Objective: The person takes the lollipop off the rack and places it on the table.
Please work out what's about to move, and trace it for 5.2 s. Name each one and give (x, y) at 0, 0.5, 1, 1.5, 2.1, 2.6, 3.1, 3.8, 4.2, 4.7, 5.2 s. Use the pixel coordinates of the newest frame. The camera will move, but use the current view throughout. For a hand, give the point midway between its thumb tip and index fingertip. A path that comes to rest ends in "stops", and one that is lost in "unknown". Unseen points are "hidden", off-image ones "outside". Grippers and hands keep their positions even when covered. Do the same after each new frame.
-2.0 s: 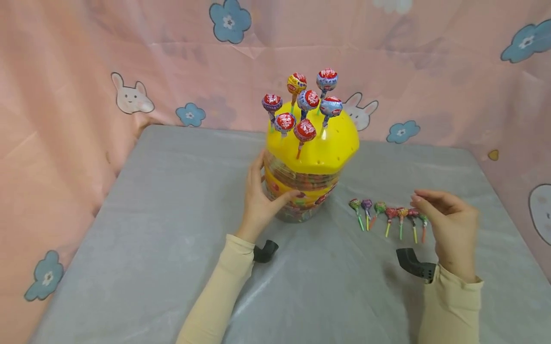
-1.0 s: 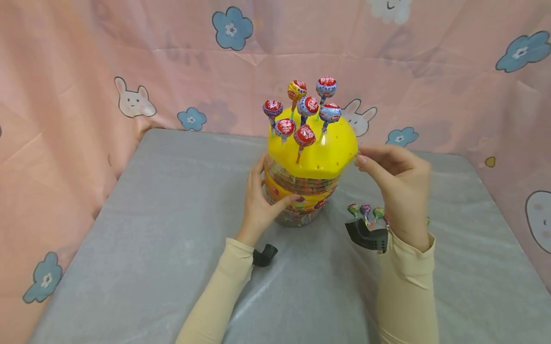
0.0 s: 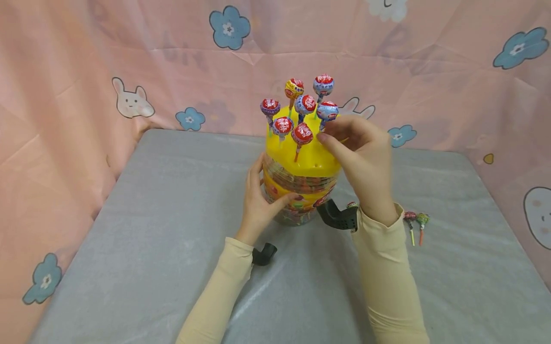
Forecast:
light blue lollipop with yellow stick: (326, 114) (326, 114) (327, 114) (329, 113) (337, 109) (353, 117) (387, 154) (437, 189) (445, 198) (450, 210) (442, 218)
right hand: (330, 132) (328, 132) (330, 133) (330, 131) (334, 127) (341, 133) (377, 171) (427, 201) (438, 207) (444, 219) (440, 227)

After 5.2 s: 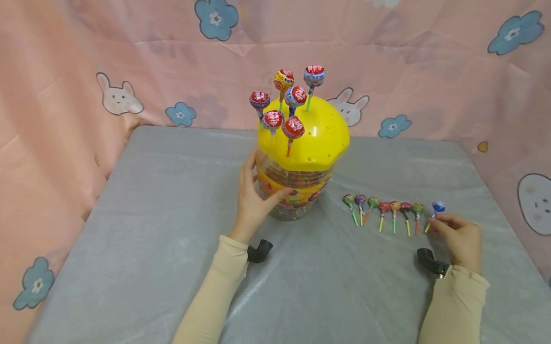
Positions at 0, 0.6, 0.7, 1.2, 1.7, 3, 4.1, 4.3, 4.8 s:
light blue lollipop with yellow stick: (437, 208) (433, 213) (432, 214) (427, 214) stops
right hand: (435, 218) (432, 221) (432, 221) (433, 221) (431, 221) (421, 186) (368, 131) (351, 125) (327, 103)

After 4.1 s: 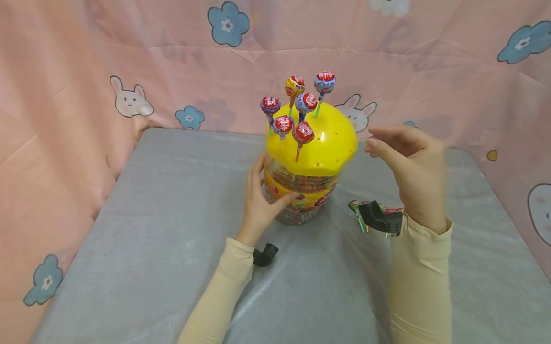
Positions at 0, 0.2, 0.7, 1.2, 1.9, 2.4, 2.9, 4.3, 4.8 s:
light blue lollipop with green stick: (324, 85) (324, 85) (324, 85) (324, 86) (323, 85) (331, 84) (340, 80) (395, 135) (389, 194)
right hand: (377, 137) (360, 131) (336, 109) (327, 106) (326, 107) (329, 105) (334, 101) (382, 153) (385, 208)

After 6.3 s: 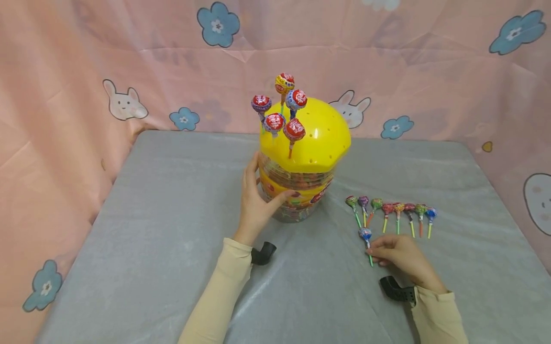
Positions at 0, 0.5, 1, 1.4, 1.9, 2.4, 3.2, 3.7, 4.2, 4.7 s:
right hand: (372, 248) (372, 248) (373, 248) (376, 244) (376, 227) (364, 203) (329, 177) (309, 159) (300, 149) (300, 146)

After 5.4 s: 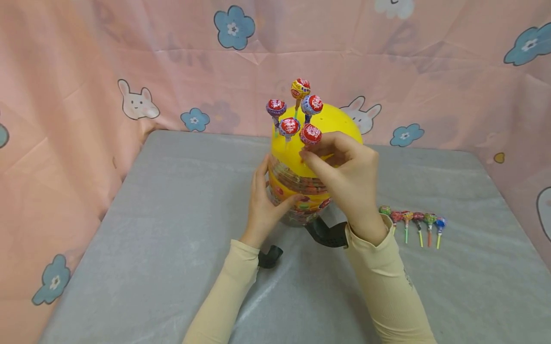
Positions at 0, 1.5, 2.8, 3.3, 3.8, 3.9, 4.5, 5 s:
red lollipop with red stick: (310, 138) (401, 165) (396, 229) (387, 240) stops
right hand: (315, 150) (389, 179) (396, 239) (390, 250) (387, 253) (387, 253) (386, 252) (390, 246)

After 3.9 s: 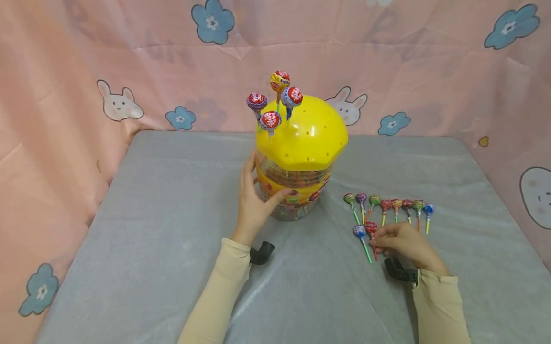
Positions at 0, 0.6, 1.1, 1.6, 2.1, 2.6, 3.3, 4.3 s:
right hand: (377, 241) (377, 240) (380, 234) (383, 226) (376, 200) (360, 174) (339, 140) (297, 115)

